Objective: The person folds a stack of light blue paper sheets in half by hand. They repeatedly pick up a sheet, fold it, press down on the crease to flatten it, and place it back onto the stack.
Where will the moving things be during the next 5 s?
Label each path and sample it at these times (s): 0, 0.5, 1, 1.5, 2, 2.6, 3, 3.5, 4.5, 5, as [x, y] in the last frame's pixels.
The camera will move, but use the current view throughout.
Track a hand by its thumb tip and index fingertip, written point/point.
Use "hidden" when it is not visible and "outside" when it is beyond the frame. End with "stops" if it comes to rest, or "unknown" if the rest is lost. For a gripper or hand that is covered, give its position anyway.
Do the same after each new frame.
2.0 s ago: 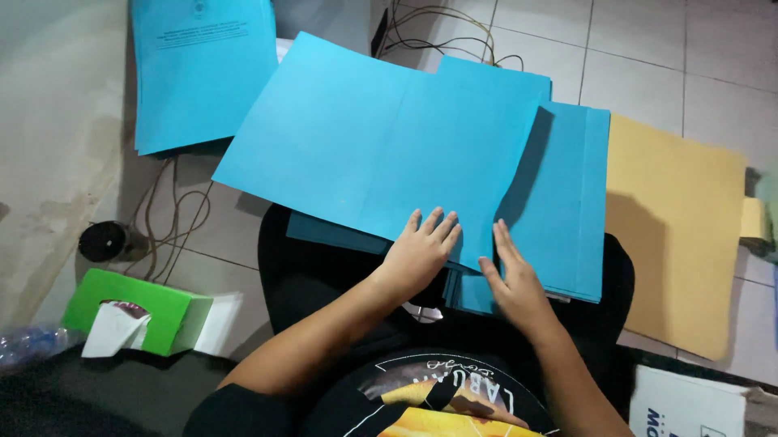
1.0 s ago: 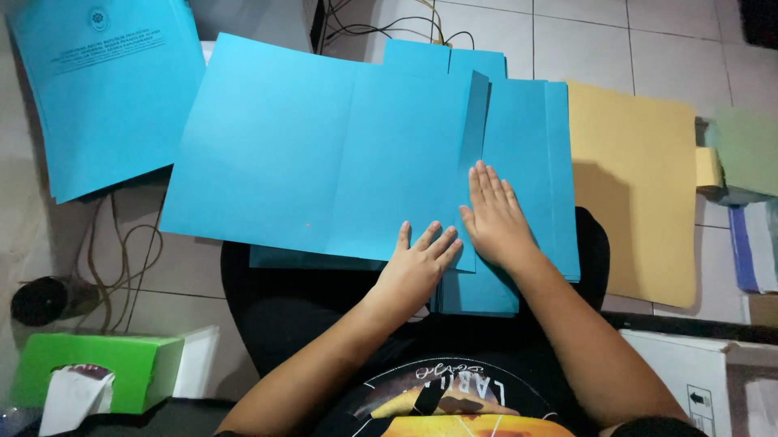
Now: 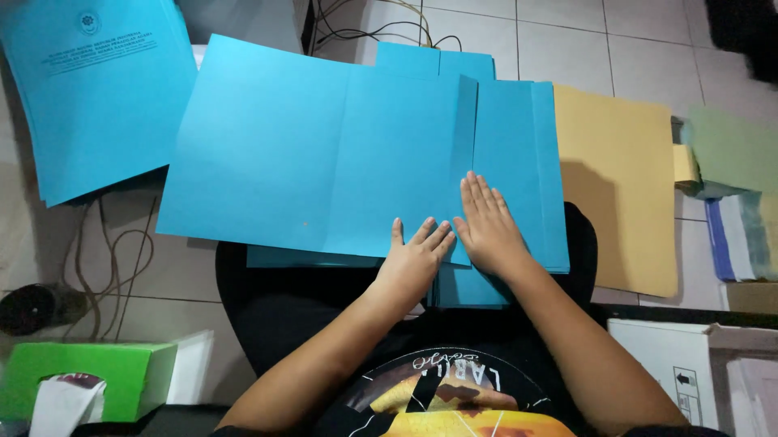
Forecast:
light blue paper folder: [331, 158] [330, 156] [334, 155] [431, 185] [463, 178] [426, 187] [426, 189] [427, 188] [421, 189] [418, 188]
left hand: [423, 268]/[453, 235] [426, 267]/[451, 235] [423, 263]/[457, 230] [436, 289]/[486, 276] [335, 167]/[334, 141] [409, 187]/[396, 159] [395, 149]/[366, 124] [379, 146]/[362, 120] [368, 144]/[340, 121] [365, 146]/[337, 122]
right hand: [455, 220]/[462, 183] [454, 110]/[465, 80] [459, 177]/[465, 144] [543, 205]/[562, 165] [575, 176]/[593, 156] [498, 181]/[517, 156] [468, 188]/[487, 158] [387, 157]/[387, 122] [397, 157]/[413, 124] [459, 136]/[489, 110]

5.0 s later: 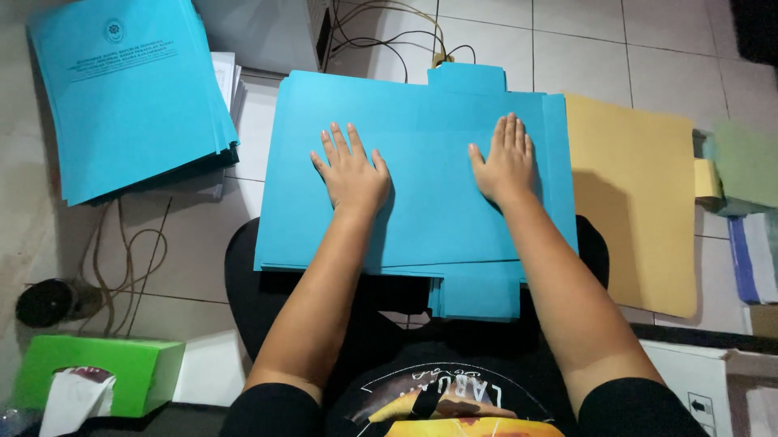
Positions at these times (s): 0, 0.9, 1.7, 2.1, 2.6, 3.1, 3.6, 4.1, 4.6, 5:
light blue paper folder: [428, 198] [437, 198] [430, 236] [416, 242] [542, 182] [538, 96] [213, 78] [124, 82] [145, 103] [145, 103]
left hand: [376, 155]/[350, 130] [385, 154]/[353, 128] [374, 207]/[345, 175] [389, 303]/[414, 251] [404, 268]/[417, 256] [406, 342]/[404, 303] [265, 185]/[296, 212] [166, 152]/[173, 161] [334, 187]/[337, 195] [452, 289]/[454, 236]
right hand: [471, 147]/[503, 122] [504, 245]/[544, 226] [532, 235]/[527, 244] [532, 227]/[525, 234] [526, 235]/[546, 211] [543, 203]/[539, 176] [412, 182]/[396, 176] [393, 208]/[389, 201] [398, 201]/[394, 198] [478, 250]/[475, 238]

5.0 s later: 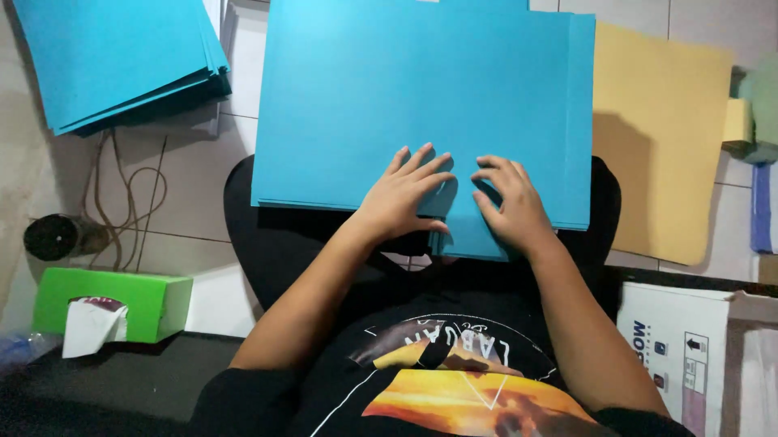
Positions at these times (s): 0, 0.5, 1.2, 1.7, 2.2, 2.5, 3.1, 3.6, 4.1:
light blue paper folder: [425, 107] [430, 109] [430, 111] [425, 111] [426, 111] [429, 110] [427, 105] [354, 91] [349, 103]
left hand: [446, 233]/[450, 178] [442, 235]/[453, 177] [447, 237]/[461, 181] [444, 193]/[455, 174] [445, 190]/[455, 175] [469, 217]/[452, 177] [448, 207]/[466, 194] [396, 193]/[407, 167] [435, 215]/[461, 185]
right hand: [474, 193]/[473, 180] [479, 260]/[482, 208] [468, 185]/[483, 147] [454, 181]/[464, 142] [453, 181]/[464, 141] [491, 182]/[512, 142] [513, 212]/[491, 177] [428, 217]/[425, 175] [513, 191]/[535, 152]

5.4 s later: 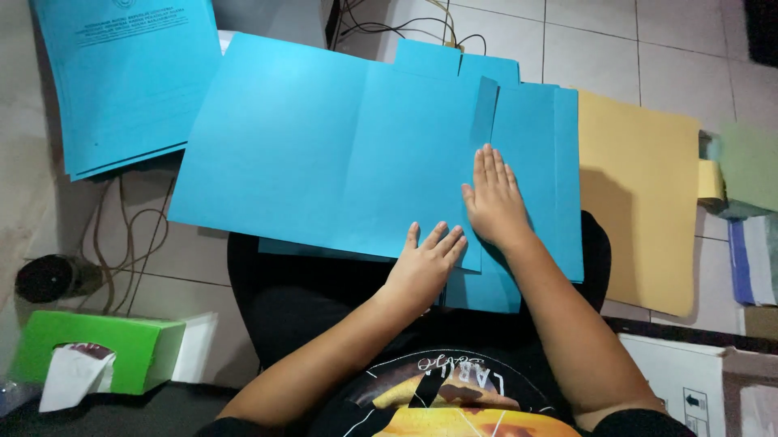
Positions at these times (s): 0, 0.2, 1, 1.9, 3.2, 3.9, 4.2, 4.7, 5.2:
light blue paper folder: [350, 155] [349, 152] [348, 153] [489, 232] [425, 179] [430, 176] [424, 178] [435, 179] [436, 181]
left hand: [438, 269]/[466, 240] [441, 268]/[466, 238] [438, 269]/[464, 238] [481, 349]/[534, 364] [418, 147]/[393, 116] [358, 140]/[335, 117] [401, 140]/[386, 111] [370, 146]/[352, 118] [386, 224]/[375, 189]
right hand: [465, 189]/[479, 155] [464, 215]/[479, 179] [471, 126]/[486, 98] [565, 213]/[563, 216] [458, 165]/[486, 139] [491, 133]/[515, 107] [444, 136]/[470, 107] [482, 145]/[504, 115] [506, 235]/[530, 212]

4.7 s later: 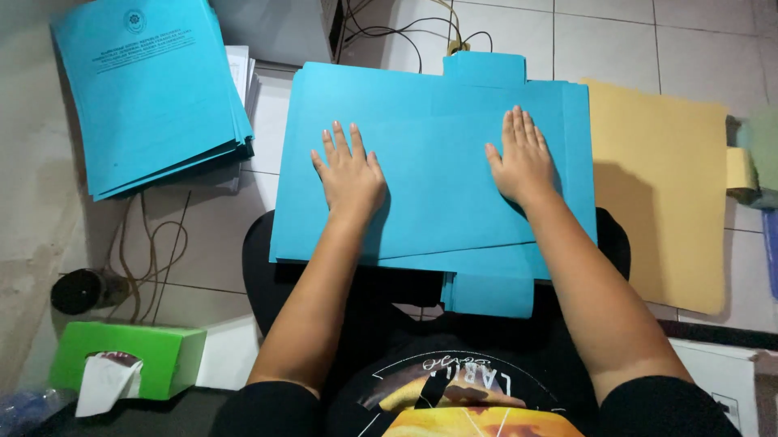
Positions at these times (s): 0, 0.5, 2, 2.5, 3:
light blue paper folder: [440, 186] [440, 188] [503, 133] [402, 75] [141, 74]
left hand: [372, 157]/[354, 129] [391, 234]/[379, 200] [386, 266]/[401, 249] [382, 240]/[396, 265] [182, 136]/[189, 146]
right hand: [486, 149]/[508, 118] [514, 239]/[538, 215] [536, 223]/[540, 196] [497, 175]/[492, 154] [447, 182]/[430, 192]

